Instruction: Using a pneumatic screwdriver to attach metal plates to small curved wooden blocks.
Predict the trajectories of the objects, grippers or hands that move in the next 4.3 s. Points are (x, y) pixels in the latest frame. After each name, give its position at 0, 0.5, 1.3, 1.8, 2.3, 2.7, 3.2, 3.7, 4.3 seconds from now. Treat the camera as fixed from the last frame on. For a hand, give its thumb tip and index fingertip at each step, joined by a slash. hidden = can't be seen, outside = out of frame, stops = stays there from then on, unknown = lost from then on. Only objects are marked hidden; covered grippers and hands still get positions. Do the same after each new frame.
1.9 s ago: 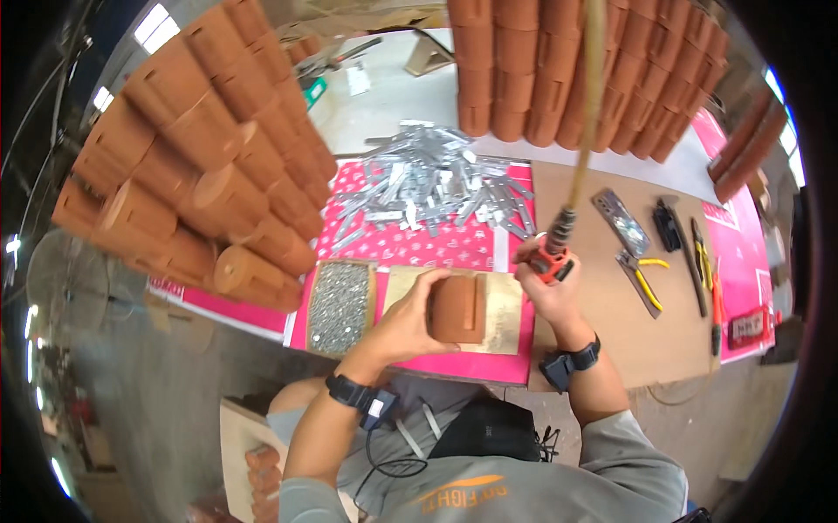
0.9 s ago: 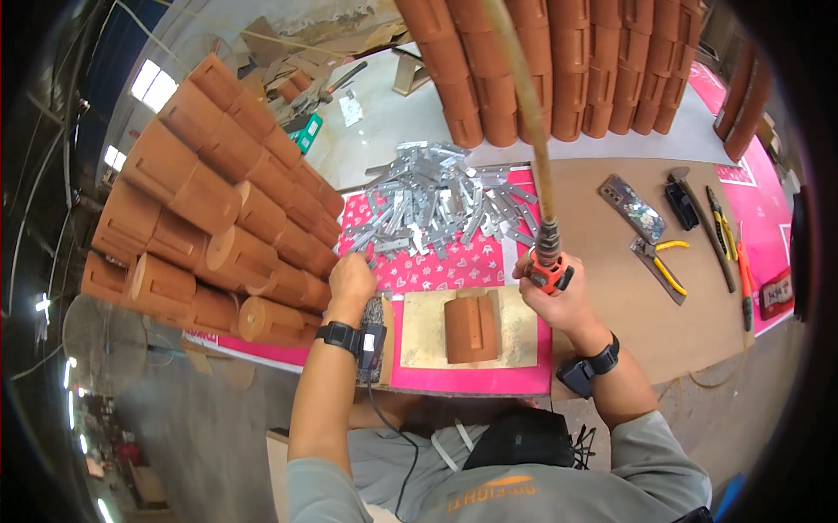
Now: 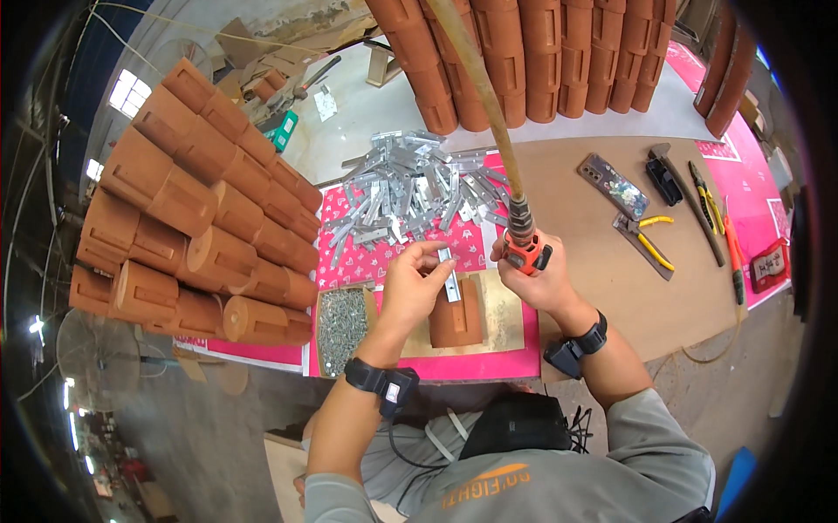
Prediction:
red pneumatic screwdriver: (524, 252) (523, 256) (525, 256) (529, 251) (535, 245) (552, 249) (522, 305) (520, 302) (494, 306)
silver metal plate: (449, 275) (458, 293) (458, 306) (457, 306) (457, 306) (457, 306) (457, 306) (457, 306) hidden
small silver screw: hidden hidden hidden hidden hidden hidden (421, 345) (428, 344) (457, 357)
left hand: (450, 263)/(444, 245) (462, 282)/(457, 269) (463, 299)/(458, 277) (349, 331)/(344, 316) (352, 332)/(349, 325) (357, 346)/(355, 337) (418, 361)/(418, 347) (423, 354)/(426, 338) (454, 365)/(452, 357)
right hand: (502, 267)/(501, 249) (505, 267)/(502, 254) (499, 268)/(501, 251) (503, 266)/(501, 250) (509, 257)/(508, 247) (520, 264)/(514, 249) (482, 330)/(472, 318) (480, 327)/(472, 306) (446, 336)/(436, 306)

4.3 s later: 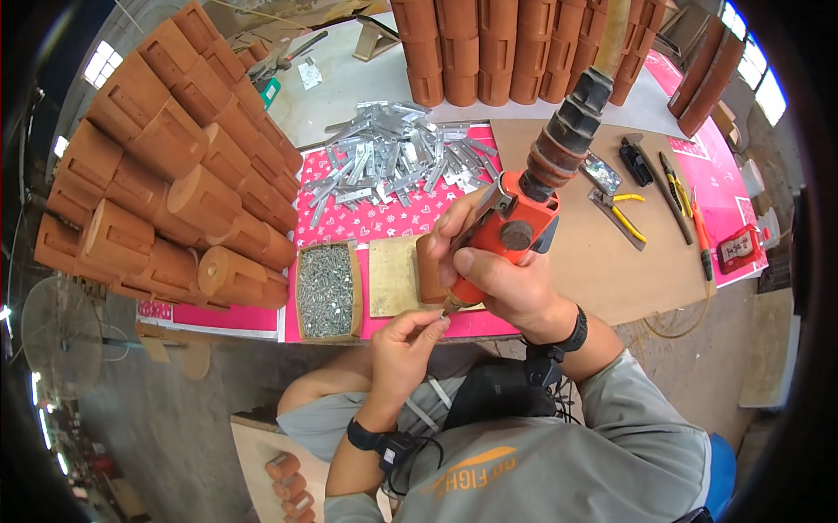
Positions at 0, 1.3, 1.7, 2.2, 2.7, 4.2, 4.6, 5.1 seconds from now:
red pneumatic screwdriver: (507, 230) (502, 205) (507, 208) (512, 205) (513, 208) (535, 213) (538, 210) (536, 184)
curved brown wooden block: (432, 269) (445, 264) (444, 260) (441, 258) (438, 255) (445, 258) stops
small silver screw: (444, 315) (456, 267) (457, 269) (457, 272) (447, 261) (451, 266) (451, 266) hidden
small silver screw: hidden hidden hidden hidden hidden hidden (333, 283) (451, 288)
left hand: (441, 323)/(439, 315) (456, 278)/(450, 269) (458, 281)/(450, 265) (454, 281)/(449, 270) (474, 299)/(437, 245) (330, 293)/(326, 288) (327, 288)/(326, 283) (447, 293)/(448, 286)
right hand: (459, 263)/(449, 232) (462, 219)/(458, 196) (466, 223)/(461, 202) (473, 223)/(469, 197) (476, 226)/(468, 199) (493, 229)/(489, 209) (496, 226)/(491, 205) (497, 206)/(477, 171)

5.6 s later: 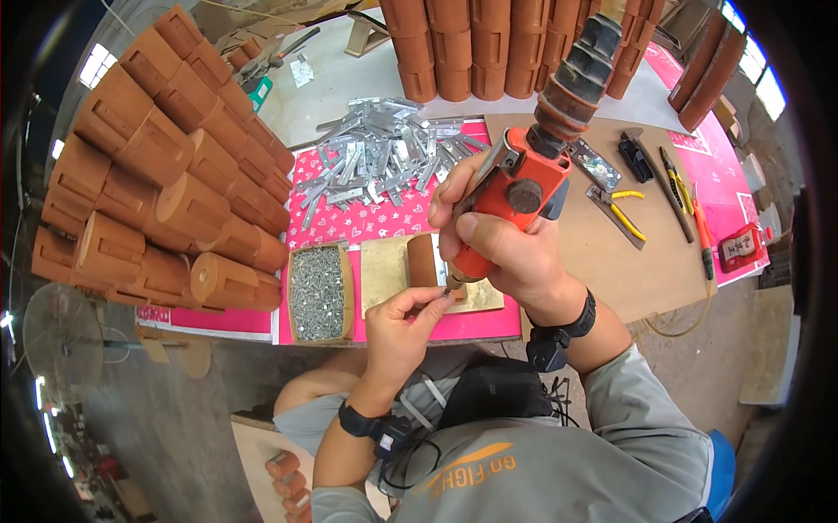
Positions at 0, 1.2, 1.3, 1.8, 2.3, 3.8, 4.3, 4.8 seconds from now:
red pneumatic screwdriver: (509, 196) (491, 174) (489, 175) (493, 187) (517, 190) (532, 178) (528, 184) (525, 194)
curved brown wooden block: (426, 265) (445, 262) (445, 262) (438, 262) (447, 261) (431, 260) stops
small silver screw: (445, 292) (440, 248) (440, 248) (443, 236) (442, 251) (440, 280) stops
left hand: (447, 301)/(442, 293) (442, 257)/(436, 248) (445, 261)/(435, 243) (454, 287)/(412, 232) (443, 259)/(440, 247) (431, 288)/(435, 278) (435, 286)/(437, 280) (443, 289)/(437, 281)
right hand: (466, 229)/(452, 200) (457, 187)/(450, 161) (456, 187)/(449, 161) (457, 203)/(447, 174) (479, 199)/(475, 178) (484, 206)/(475, 167) (480, 207)/(471, 171) (478, 216)/(470, 190)

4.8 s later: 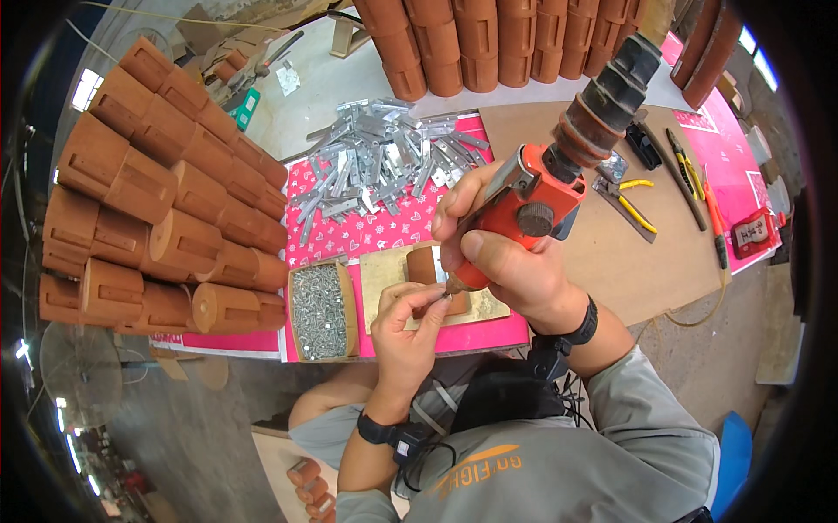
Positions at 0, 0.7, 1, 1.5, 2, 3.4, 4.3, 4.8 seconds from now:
red pneumatic screwdriver: (520, 213) (503, 193) (493, 184) (494, 193) (488, 192) (482, 203) (516, 206) (515, 202)
curved brown wooden block: (429, 272) (444, 281) (444, 281) (441, 280) (444, 283) (441, 278) (434, 282) (435, 285)
small silver screw: (445, 294) (446, 260) (443, 256) (439, 252) (442, 257) hidden hidden hidden
left hand: (444, 302)/(438, 294) (442, 272)/(439, 261) (440, 268)/(436, 257) (450, 282)/(424, 242) (436, 268)/(434, 255) (460, 288)/(425, 235) (435, 329)/(407, 251) (332, 229)/(317, 218)
right hand: (468, 241)/(456, 213) (457, 212)/(451, 178) (455, 198)/(445, 170) (451, 208)/(443, 179) (448, 205)/(442, 188) (442, 218)/(437, 200) (488, 220)/(486, 204) (490, 218)/(487, 203)

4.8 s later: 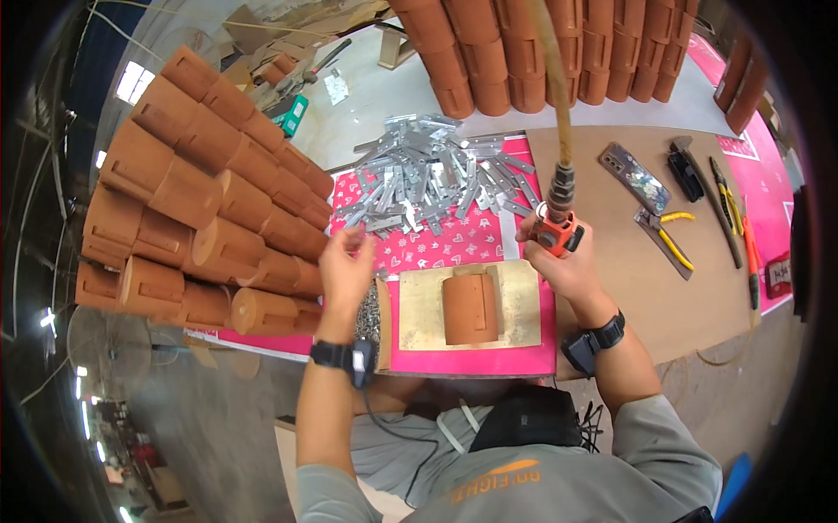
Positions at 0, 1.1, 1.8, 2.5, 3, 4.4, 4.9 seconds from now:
red pneumatic screwdriver: (555, 233) (545, 236) (542, 237) (541, 237) (547, 238) (576, 236) (563, 268)
curved brown wooden block: (470, 309) (470, 309) (470, 309) (473, 310) (474, 308) (452, 316) (452, 316)
silver metal plate: hidden (466, 246) (470, 267) (474, 302) (471, 303) stops
left hand: (375, 243)/(361, 230) (473, 262)/(462, 222) (471, 265)/(465, 239) (478, 293)/(467, 275) (478, 352)/(469, 271) (360, 319)/(351, 313) (447, 341)/(445, 321)
right hand: (530, 247)/(528, 232) (524, 251)/(523, 232) (524, 252)/(521, 235) (525, 252)/(522, 236) (526, 252)/(523, 236) (542, 247)/(539, 234) (520, 289)/(508, 251)

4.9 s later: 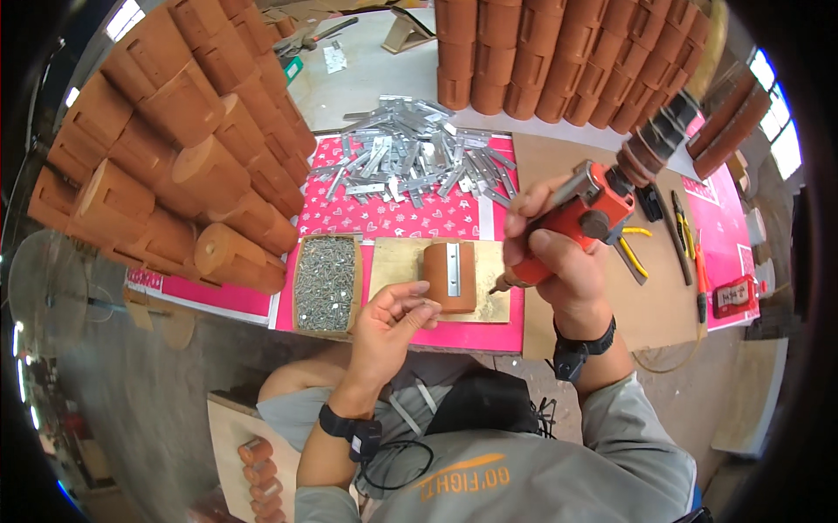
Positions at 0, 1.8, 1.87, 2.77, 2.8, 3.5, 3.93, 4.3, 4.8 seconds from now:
red pneumatic screwdriver: (572, 224) (536, 245) (535, 244) (508, 223) (510, 223) (506, 234) (529, 229) (535, 233) (545, 218)
small silver screw: (433, 306) (462, 308) (463, 307) (456, 277) (456, 277) (450, 281) (456, 285) stops
left hand: (425, 307)/(424, 287) (463, 314)/(457, 306) (463, 312)/(456, 303) (467, 309)/(438, 259) (469, 312)/(435, 257) (471, 314)/(439, 257) (336, 281)/(329, 267) (334, 283)/(331, 279) (389, 289)/(386, 282)
right hand: (532, 240)/(527, 204) (487, 269)/(486, 229) (486, 264)/(482, 236) (472, 236)/(464, 209) (471, 236)/(464, 209) (464, 250)/(462, 230) (489, 241)/(484, 220) (497, 245)/(494, 227) (507, 229)/(500, 204)

